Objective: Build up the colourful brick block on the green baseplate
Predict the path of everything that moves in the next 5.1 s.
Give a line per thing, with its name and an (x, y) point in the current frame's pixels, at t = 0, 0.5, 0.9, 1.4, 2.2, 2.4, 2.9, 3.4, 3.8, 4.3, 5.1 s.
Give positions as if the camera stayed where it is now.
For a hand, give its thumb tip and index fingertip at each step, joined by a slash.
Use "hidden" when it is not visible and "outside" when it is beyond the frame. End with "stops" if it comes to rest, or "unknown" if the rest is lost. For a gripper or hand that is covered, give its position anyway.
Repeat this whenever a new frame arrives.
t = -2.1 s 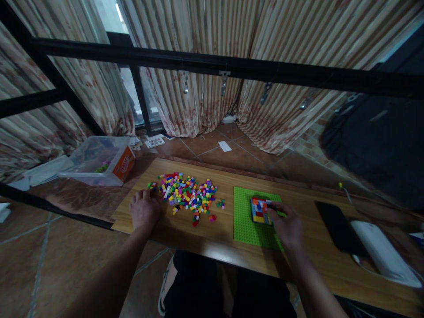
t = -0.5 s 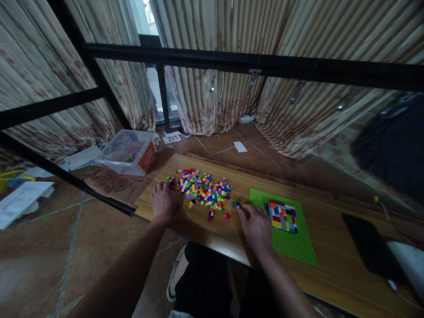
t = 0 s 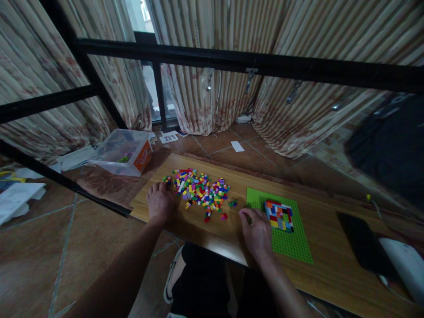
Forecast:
right hand: (243, 213)/(240, 214) (286, 220)/(283, 217) (284, 217)/(282, 217) (287, 216)/(285, 216) (281, 214)/(277, 213) (281, 213)/(277, 212) (282, 213)/(280, 210) (282, 210)/(282, 207) (279, 210)/(283, 207) (281, 210)/(285, 207) (237, 202)/(232, 203)

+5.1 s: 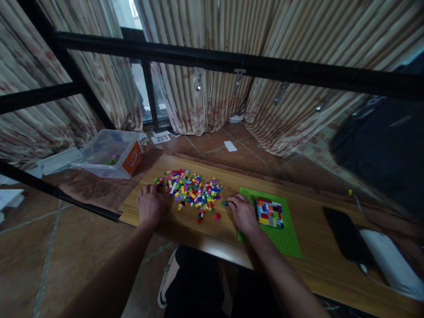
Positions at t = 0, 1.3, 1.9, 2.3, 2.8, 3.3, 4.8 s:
small teal brick: (229, 203) (268, 208) (268, 208) (267, 210) (267, 210) (268, 209) hidden
left hand: (158, 193)/(158, 186) (159, 193)/(158, 186) (159, 193)/(158, 186) (159, 193)/(158, 186) (159, 193)/(158, 186) (159, 193)/(158, 186) (259, 207)/(261, 198)
right hand: (230, 202)/(225, 203) (271, 209)/(267, 210) (271, 209)/(267, 212) (269, 210)/(266, 213) (270, 212)/(266, 211) (269, 210)/(265, 210) (289, 220)/(285, 219)

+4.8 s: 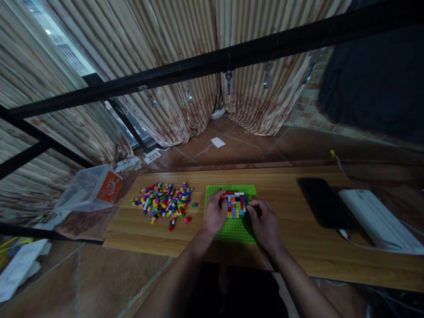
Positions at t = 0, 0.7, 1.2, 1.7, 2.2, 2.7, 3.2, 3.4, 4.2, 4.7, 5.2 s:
red brick: (188, 219) (188, 219) (188, 219) (188, 219) (188, 219) (188, 219) (188, 219) (188, 219) (187, 221) (203, 233) (208, 247)
left hand: (224, 201)/(227, 192) (227, 206)/(224, 196) (224, 210)/(222, 195) (222, 213)/(223, 195) (222, 214)/(223, 195) (222, 212)/(223, 196) (223, 212)/(223, 196) (223, 212)/(223, 196) (184, 224)/(189, 222) (200, 237)/(204, 234) (207, 251)/(209, 250)
right hand: (251, 206)/(249, 206) (248, 210)/(247, 209) (248, 209)/(247, 209) (227, 208)/(227, 208) (226, 208)/(224, 211) (230, 205)/(231, 203) (227, 204)/(231, 197) (227, 205)/(230, 197) (244, 210)/(245, 204) (209, 242)/(209, 234) (207, 249)/(209, 254)

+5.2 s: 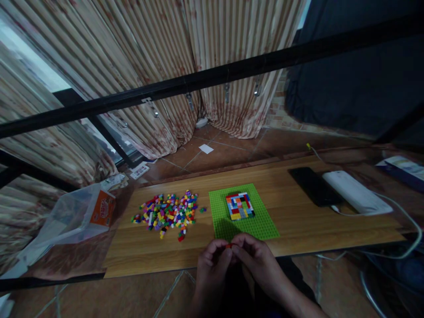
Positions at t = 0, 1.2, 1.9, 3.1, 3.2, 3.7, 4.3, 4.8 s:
red brick: (230, 246) (251, 216) (239, 205) hidden hidden hidden hidden hidden
left hand: (230, 249)/(231, 249) (197, 227)/(200, 228) (196, 227)/(200, 225) (193, 231)/(196, 224) (190, 235)/(193, 226) (184, 246)/(180, 233) (177, 240)/(176, 228) (153, 229)/(151, 222)
right hand: (232, 246)/(233, 252) (252, 219)/(249, 215) (242, 206)/(240, 205) (240, 211)/(240, 205) (230, 221)/(227, 216) (209, 217)/(202, 210) (198, 224)/(191, 219) (199, 231)/(195, 230)

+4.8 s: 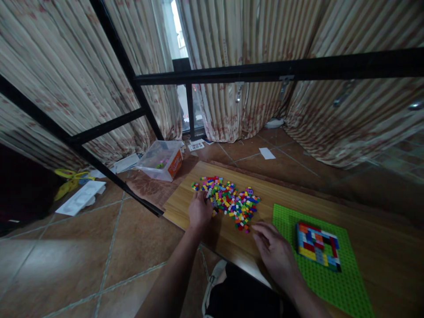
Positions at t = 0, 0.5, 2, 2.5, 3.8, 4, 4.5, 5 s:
long white brick: (209, 193) hidden (242, 217) (242, 230) (338, 270) (336, 262) (326, 250) (327, 251)
left hand: (208, 200)/(208, 194) (211, 199)/(210, 195) (248, 224)/(246, 225) (249, 236)/(247, 236) (302, 256)/(301, 255) (309, 253)/(313, 248) (318, 248)/(322, 252) (319, 249)/(320, 253)
right hand: (257, 234)/(250, 229) (259, 237)/(252, 231) (248, 227)/(243, 224) (251, 228)/(247, 231) (354, 281)/(340, 273) (351, 272)/(338, 265) (340, 257)/(334, 252) (345, 256)/(336, 251)

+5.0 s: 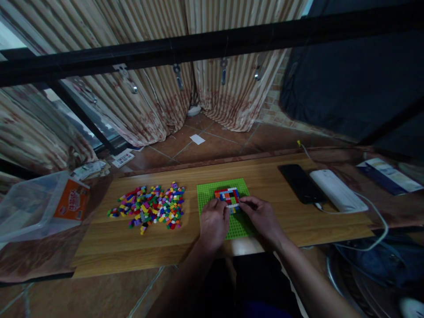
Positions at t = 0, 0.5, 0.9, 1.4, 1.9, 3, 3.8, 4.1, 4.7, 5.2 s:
small yellow brick: hidden hidden hidden hidden hidden hidden hidden hidden (181, 216) (191, 228)
pile of loose colourful bricks: (150, 206) (150, 206) (150, 206) (150, 206) (150, 206) (146, 208) (154, 207) (160, 210) (161, 210) (156, 211)
left hand: (227, 209)/(230, 210) (227, 209)/(230, 212) (226, 208)/(229, 213) (225, 208)/(227, 213) (174, 231)/(175, 223) (110, 230)/(109, 220) (143, 200)/(146, 194) (144, 201)/(147, 198) (133, 214)/(135, 206) (190, 230)/(191, 227)
right hand: (240, 203)/(238, 202) (239, 204)/(238, 202) (239, 203)/(237, 203) (239, 203)/(237, 203) (260, 205)/(258, 204) (148, 224)/(143, 223) (160, 220)/(155, 216) (169, 219)/(165, 218) (182, 219)/(183, 218) (191, 231)/(192, 232)

